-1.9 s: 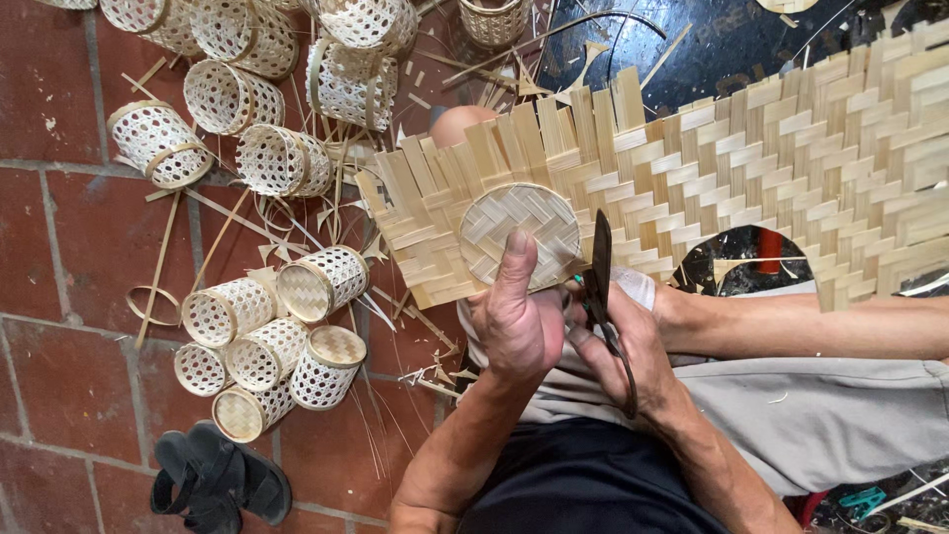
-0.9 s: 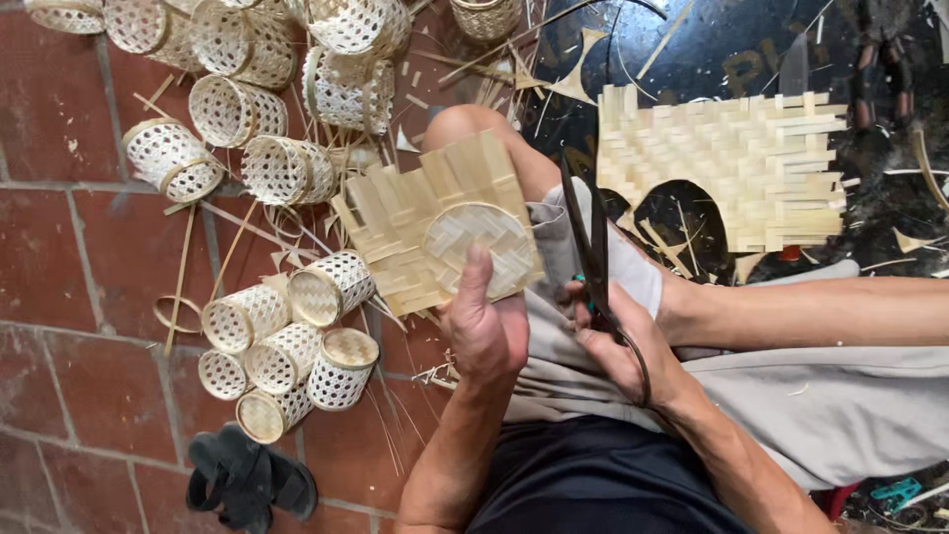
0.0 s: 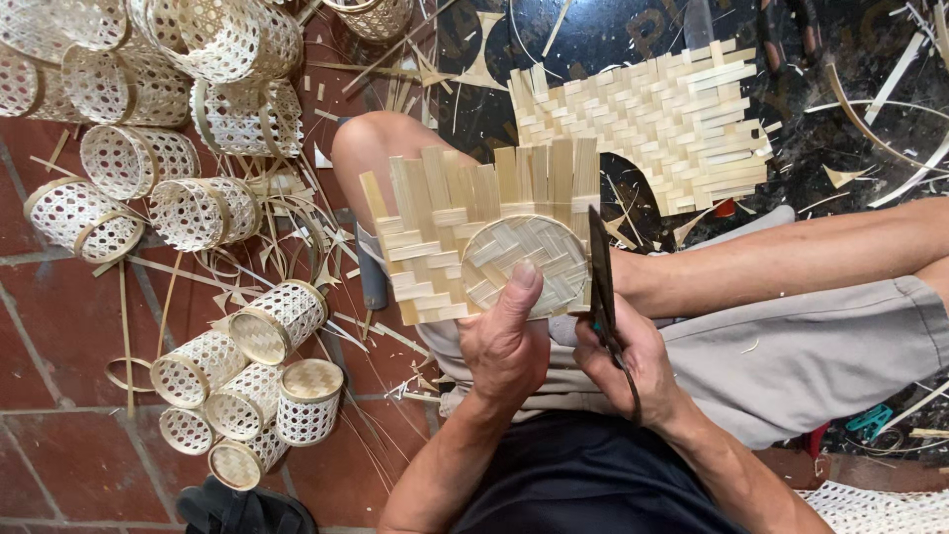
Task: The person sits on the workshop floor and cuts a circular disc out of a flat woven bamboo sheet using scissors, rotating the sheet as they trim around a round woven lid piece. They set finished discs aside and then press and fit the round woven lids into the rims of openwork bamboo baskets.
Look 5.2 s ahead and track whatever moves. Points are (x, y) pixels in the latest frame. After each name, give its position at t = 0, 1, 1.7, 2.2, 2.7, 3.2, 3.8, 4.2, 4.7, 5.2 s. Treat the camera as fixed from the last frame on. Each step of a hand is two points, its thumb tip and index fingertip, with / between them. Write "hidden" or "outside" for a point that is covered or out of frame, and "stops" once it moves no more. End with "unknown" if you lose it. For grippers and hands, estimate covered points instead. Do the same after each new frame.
large metal scissors: (603, 304) (614, 327) (621, 342) (632, 345) (631, 352) (623, 349) (620, 346) (615, 346) (612, 355) (627, 352)
round woven bamboo lid: (525, 267) (540, 305) (547, 320) (567, 321) (565, 335) (557, 345) (552, 356) (548, 362) (539, 374) (525, 356)
small woven bamboo offcut: (467, 208) (501, 232) (530, 241) (562, 242) (573, 255) (577, 265) (583, 275) (585, 284) (586, 303) (559, 277)
left hand: (527, 271)/(527, 243) (541, 306)/(545, 276) (555, 322)/(559, 291) (576, 321)/(581, 288) (575, 339)/(583, 306) (568, 350)/(576, 314) (564, 360)/(575, 318) (560, 373)/(571, 316) (544, 394)/(549, 366) (530, 367)/(549, 320)
right hand: (585, 347)/(573, 314) (598, 373)/(580, 333) (609, 391)/(587, 340) (624, 399)/(602, 352) (632, 406)/(609, 366) (636, 411)/(608, 374) (647, 400)/(614, 361) (644, 401)/(616, 367) (646, 405)/(620, 365) (684, 404)/(656, 372)

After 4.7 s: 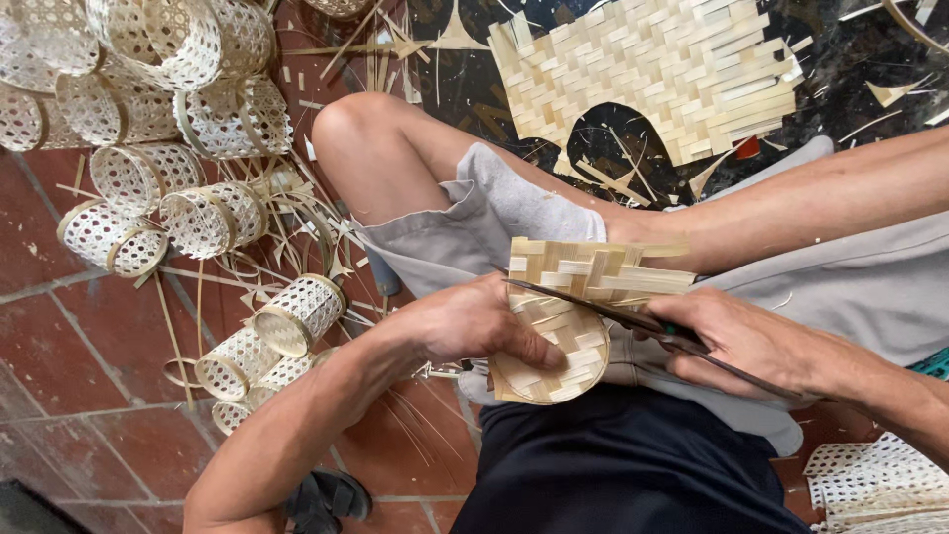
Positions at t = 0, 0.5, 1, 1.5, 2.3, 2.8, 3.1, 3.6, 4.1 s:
large metal scissors: (632, 319) (650, 313) (643, 211) (819, 131) (633, 263) (628, 272) (603, 239) (604, 239) (613, 263)
round woven bamboo lid: (552, 347) (535, 331) (548, 273) (602, 192) (454, 133) (482, 180) (498, 170) (522, 198) (527, 212)
small woven bamboo offcut: (596, 270) (564, 246) (562, 186) (691, 91) (540, 59) (563, 111) (608, 129) (634, 173) (641, 191)
left hand: (556, 368)/(563, 338) (539, 343)/(559, 291) (558, 288)/(579, 211) (534, 229)/(581, 222) (467, 143)/(440, 123) (507, 176)/(493, 154) (509, 175)/(502, 149) (531, 203)/(526, 171) (542, 224)/(537, 208)
right hand: (671, 369)/(642, 328) (715, 362)/(683, 331) (612, 267)/(633, 235) (657, 204)/(678, 180) (618, 315)/(589, 292) (632, 326)/(597, 314) (595, 292)/(571, 252) (588, 294)/(595, 289) (609, 314)/(571, 305)

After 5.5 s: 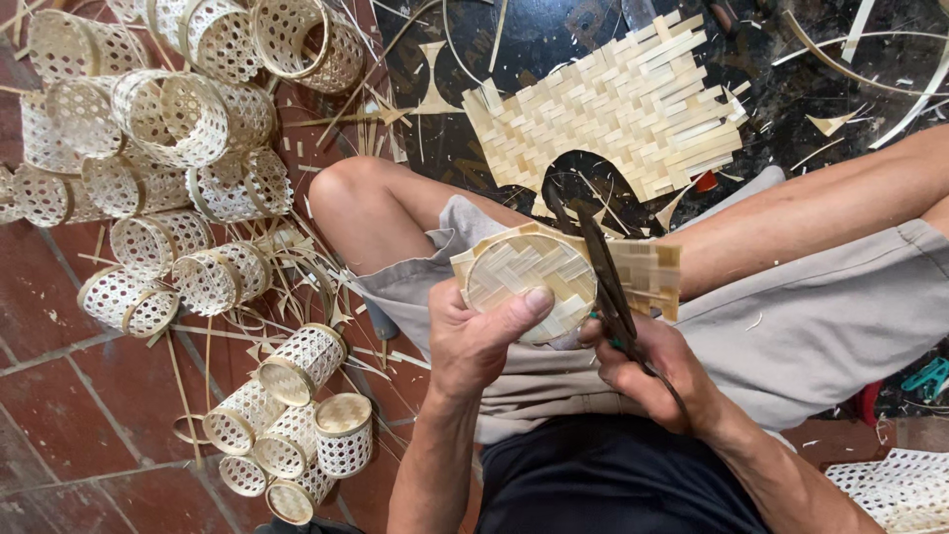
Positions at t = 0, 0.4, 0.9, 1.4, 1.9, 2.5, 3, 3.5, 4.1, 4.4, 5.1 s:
large metal scissors: (614, 304) (624, 312) (630, 303) (631, 312) (632, 324) (626, 329) (616, 329) (655, 287) (724, 236) (708, 258) (611, 271)
round woven bamboo lid: (531, 286) (539, 302) (549, 311) (554, 324) (556, 339) (552, 356) (550, 366) (507, 329) (560, 256) (549, 246) (525, 259)
small woven bamboo offcut: (642, 274) (649, 293) (653, 298) (627, 291) (621, 290) (607, 282) (622, 265) (594, 190) stops
left hand: (539, 297)/(546, 265) (550, 317)/(563, 289) (557, 327)/(574, 302) (567, 342)/(578, 325) (563, 355)/(564, 340) (562, 378)/(554, 358) (546, 390)/(515, 366) (512, 346)/(524, 321) (523, 306)/(549, 245) (561, 266)/(559, 225) (543, 258)/(539, 228)
right hand: (613, 372)/(588, 344) (628, 379)/(605, 347) (637, 381)/(618, 349) (658, 378)/(629, 348) (656, 379)/(618, 337) (668, 378)/(646, 349) (655, 373)/(633, 315) (659, 333)/(611, 301) (608, 268)/(633, 229) (592, 267)/(633, 230) (603, 333)/(603, 318)

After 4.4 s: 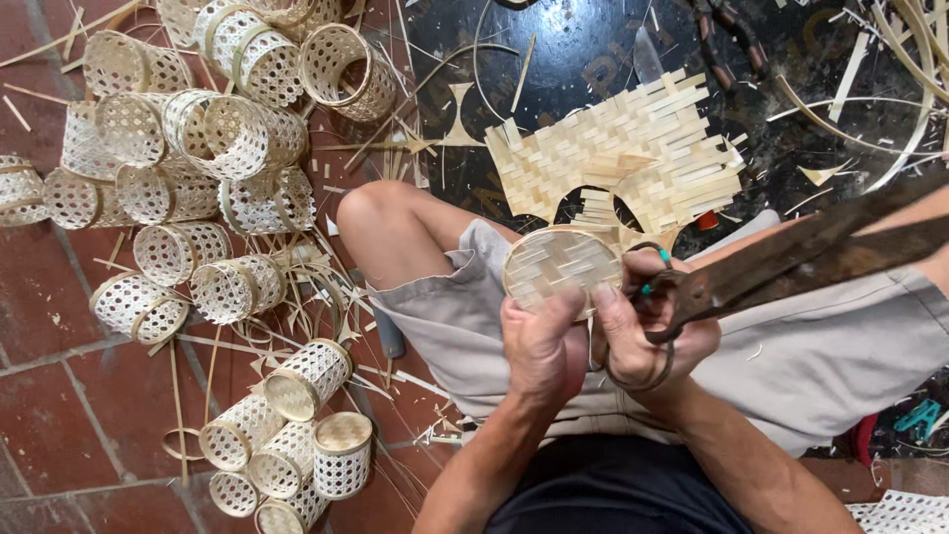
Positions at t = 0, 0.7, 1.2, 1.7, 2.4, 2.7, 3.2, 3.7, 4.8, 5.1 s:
large metal scissors: (712, 289) (615, 300) (632, 306) (635, 313) (643, 328) (649, 325) (777, 322) (797, 344) (802, 338) (802, 338)
round woven bamboo lid: (562, 271) (541, 281) (555, 289) (553, 300) (558, 322) (558, 331) (537, 296) (628, 334) (633, 305) (630, 307)
left hand: (574, 290)/(571, 253) (559, 281)/(554, 253) (574, 290)/(572, 264) (572, 309)/(572, 281) (580, 333)/(587, 311) (579, 342)/(584, 323) (513, 283)/(540, 280) (627, 340)/(625, 321) (508, 159)/(475, 141) (518, 182)/(498, 131)
right hand: (602, 294)/(642, 261) (609, 359)/(609, 345) (617, 354)/(618, 336) (632, 363)/(609, 325) (652, 363)/(641, 347) (667, 366)/(656, 339) (770, 368)/(811, 341) (796, 377)/(832, 370) (653, 307)/(654, 293) (653, 305)/(652, 291)

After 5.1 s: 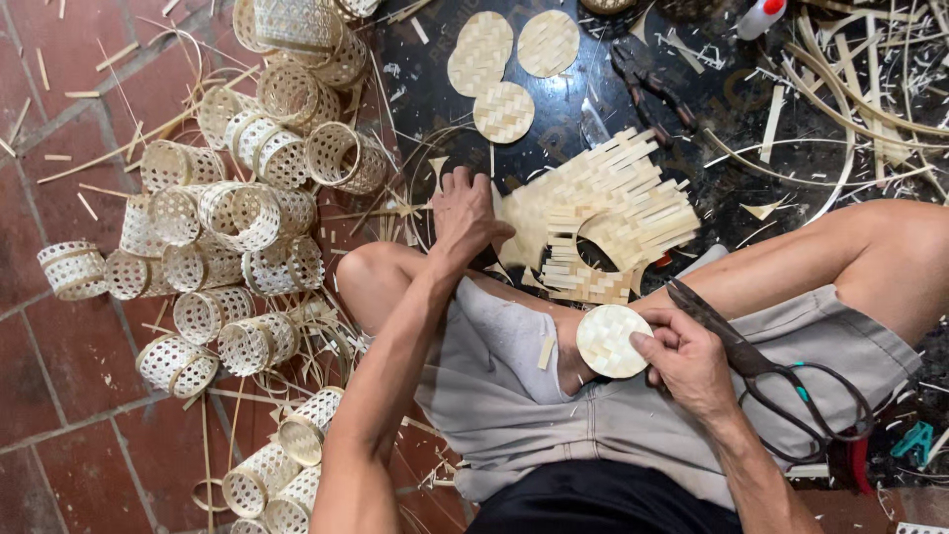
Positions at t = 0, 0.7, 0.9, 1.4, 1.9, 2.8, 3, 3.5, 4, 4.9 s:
round woven bamboo lid: (614, 341) (617, 334) (618, 330) (636, 335) (470, 337) (460, 378) (460, 379) (462, 382) (438, 361) (550, 318)
large woven bamboo sheet: (596, 200) (597, 198) (600, 194) (556, 113) (455, 327) (460, 332) (463, 330) (470, 326) (439, 283) (590, 244)
left hand: (504, 232)/(482, 189) (499, 247)/(493, 241) (503, 245)/(492, 229) (477, 227)/(477, 216) (386, 349)/(409, 306) (416, 396)/(465, 362) (417, 399)/(465, 363) (433, 399)/(475, 372) (430, 372)/(437, 342) (556, 343)/(551, 311)
right hand: (634, 339)/(633, 325) (638, 335)/(638, 313) (640, 329)/(637, 317) (666, 331)/(661, 315) (496, 330)/(488, 311) (468, 359)/(463, 344) (470, 360)/(464, 344) (469, 362)/(462, 350) (538, 366)/(531, 356) (583, 341)/(583, 341)

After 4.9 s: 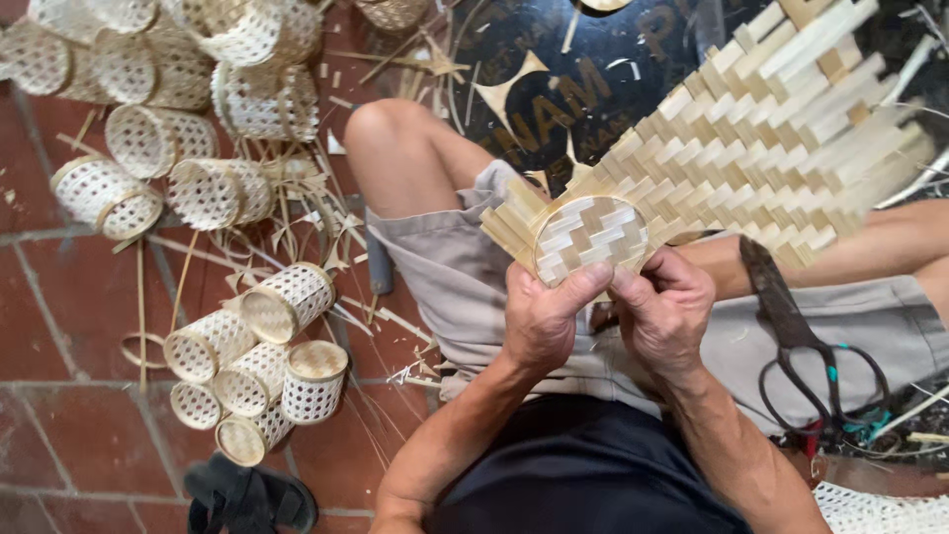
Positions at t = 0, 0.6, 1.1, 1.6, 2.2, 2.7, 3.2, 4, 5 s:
large metal scissors: (795, 334) (794, 337) (763, 361) (619, 290) (622, 284) (592, 268) (627, 264) (629, 299) (632, 307)
round woven bamboo lid: (590, 242) (531, 210) (521, 194) (522, 230) (540, 234) (518, 240) (500, 233) (557, 268) (553, 294)
large woven bamboo sheet: (749, 156) (738, 86) (733, 78) (737, 164) (739, 176) (632, 140) stops
left hand: (597, 270)/(598, 234) (531, 204)/(524, 172) (521, 193)/(517, 160) (525, 230)/(526, 195) (540, 233)/(547, 202) (514, 235)/(517, 208) (501, 229)/(502, 192) (567, 268)/(576, 238) (561, 295)/(573, 284)
right hand: (618, 274)/(614, 274) (782, 368)/(820, 343) (737, 399)/(763, 378) (640, 340)/(587, 276) (611, 318)/(606, 315) (582, 293)/(584, 297) (604, 303)/(591, 254) (614, 334)/(600, 305) (632, 344)/(613, 313)

